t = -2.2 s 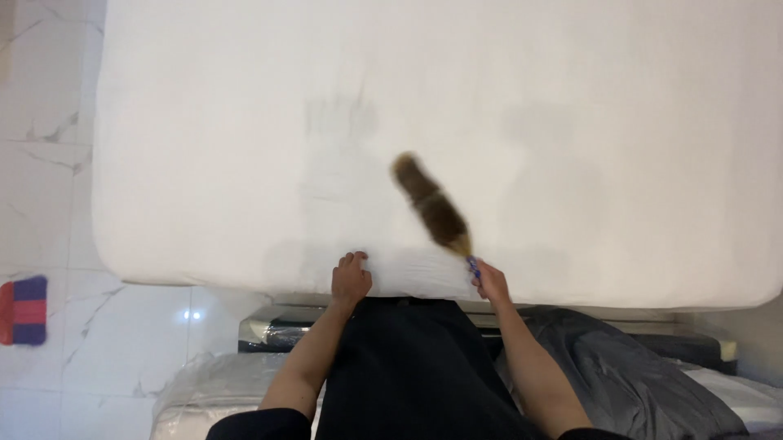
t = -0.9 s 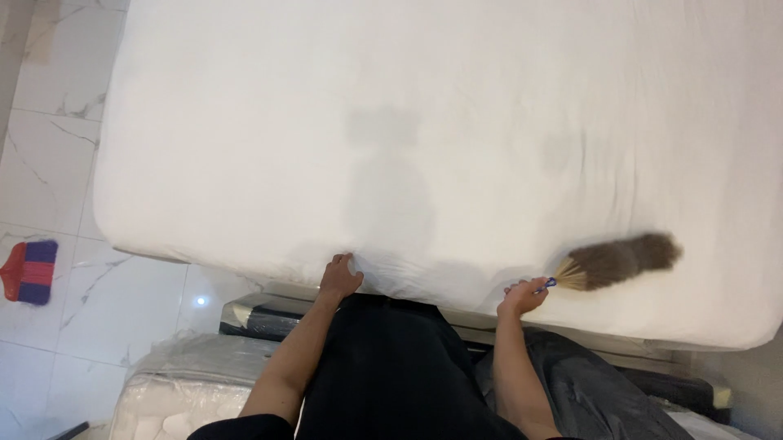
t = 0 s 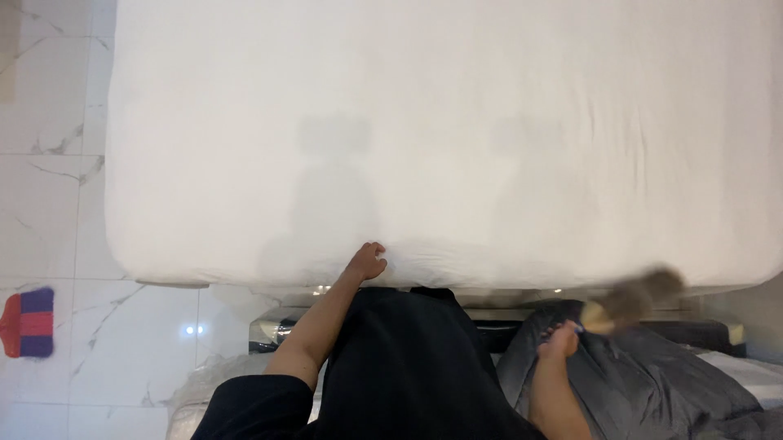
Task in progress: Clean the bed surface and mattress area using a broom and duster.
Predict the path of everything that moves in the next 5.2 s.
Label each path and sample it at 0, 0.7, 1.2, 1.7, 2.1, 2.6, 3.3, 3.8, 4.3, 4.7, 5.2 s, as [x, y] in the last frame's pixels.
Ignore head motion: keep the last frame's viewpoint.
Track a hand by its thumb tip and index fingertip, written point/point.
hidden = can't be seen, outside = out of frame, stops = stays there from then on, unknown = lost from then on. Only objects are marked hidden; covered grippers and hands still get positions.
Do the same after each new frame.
brown feather duster with blue handle: [628, 303] [403, 233] [577, 336] [219, 259] [355, 176] [216, 187] [207, 185] [238, 279] outside outside outside
left hand: [384, 261]/[382, 250] [378, 279]/[376, 263] [292, 238]/[296, 220] [211, 257]/[182, 241] [204, 249]/[186, 228] [192, 248]/[198, 227] [181, 230]/[187, 225] [146, 252]/[170, 227] [179, 296]/[193, 284] outside outside
right hand: [568, 315]/[558, 318] [435, 283]/[435, 280] [526, 302]/[507, 299] [279, 271]/[284, 268] [345, 234]/[350, 236] [211, 250]/[214, 254] [195, 247]/[203, 246] [190, 333]/[205, 335] outside outside outside

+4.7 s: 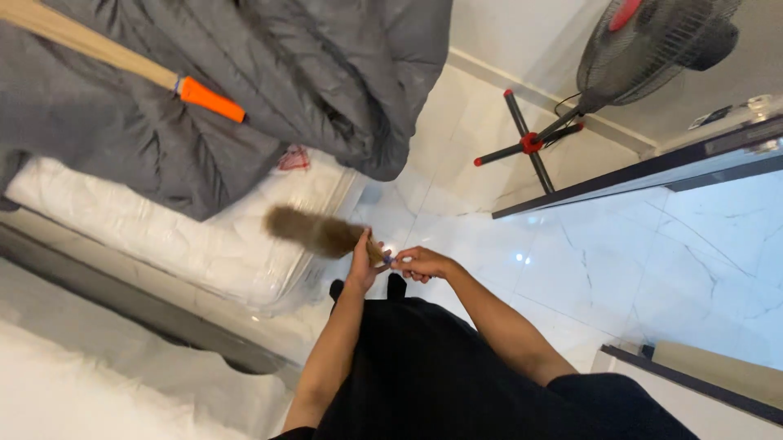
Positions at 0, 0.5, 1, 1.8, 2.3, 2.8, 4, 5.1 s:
brown feather duster with blue handle: [332, 237] [401, 213] [405, 179] [429, 198] [435, 205] [384, 262] [211, 276] [115, 379]
stick broom with orange handle: [80, 39] [80, 39] [80, 39] [80, 39] [80, 39] [80, 39] [80, 39] [23, 362]
dark brown door: [667, 167] [734, 163] outside outside [751, 235] hidden hidden hidden
left hand: [365, 237]/[371, 236] [417, 217]/[426, 219] [419, 195]/[423, 200] [444, 205]/[449, 212] [452, 223]/[454, 234] [409, 278]/[418, 284] [242, 272]/[252, 269] [142, 362]/[170, 360]
right hand: [394, 258]/[397, 265] [565, 200]/[584, 185] [585, 215]/[601, 206] [659, 317]/[687, 342] unknown

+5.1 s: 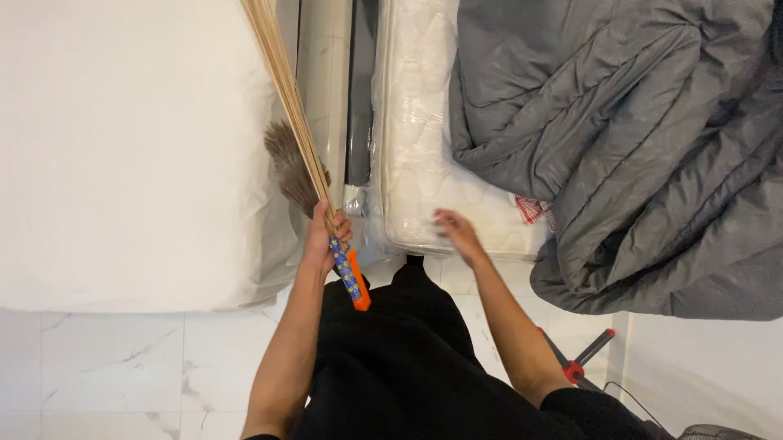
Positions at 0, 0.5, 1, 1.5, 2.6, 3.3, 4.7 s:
brown feather duster with blue handle: [301, 183] [267, 269] [236, 389] outside outside outside outside
stick broom with orange handle: [286, 92] [223, 246] outside outside outside outside outside
red and white checkered cloth: [531, 209] [518, 199] [305, 297] [205, 428] outside outside outside
left hand: [324, 200]/[333, 222] [299, 266]/[312, 284] [261, 371]/[282, 376] outside/[211, 430] outside outside outside
right hand: [442, 228]/[437, 220] [505, 187]/[510, 176] [347, 317]/[339, 315] [239, 412]/[245, 415] outside outside outside

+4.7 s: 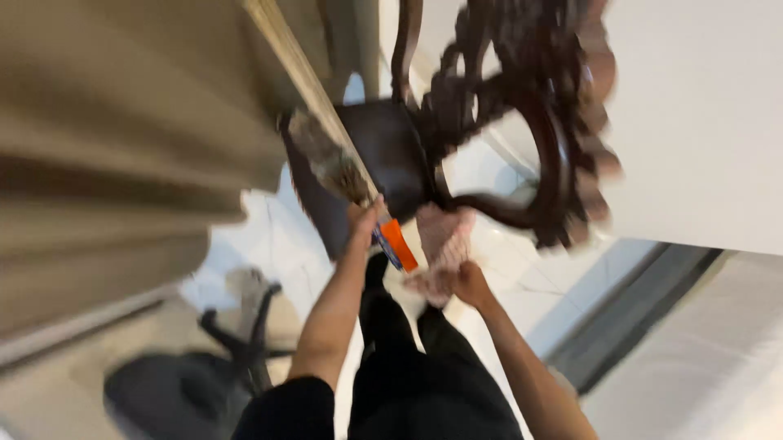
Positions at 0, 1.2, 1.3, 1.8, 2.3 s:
red and white checkered cloth: [443, 251] [399, 187] [399, 187] [399, 187] hidden
left hand: [379, 194]/[371, 191] [351, 207]/[339, 215] [360, 225]/[348, 229] [457, 364]/[451, 357] outside
right hand: [441, 266]/[450, 273] [435, 323]/[435, 318] [448, 369]/[445, 365] outside outside

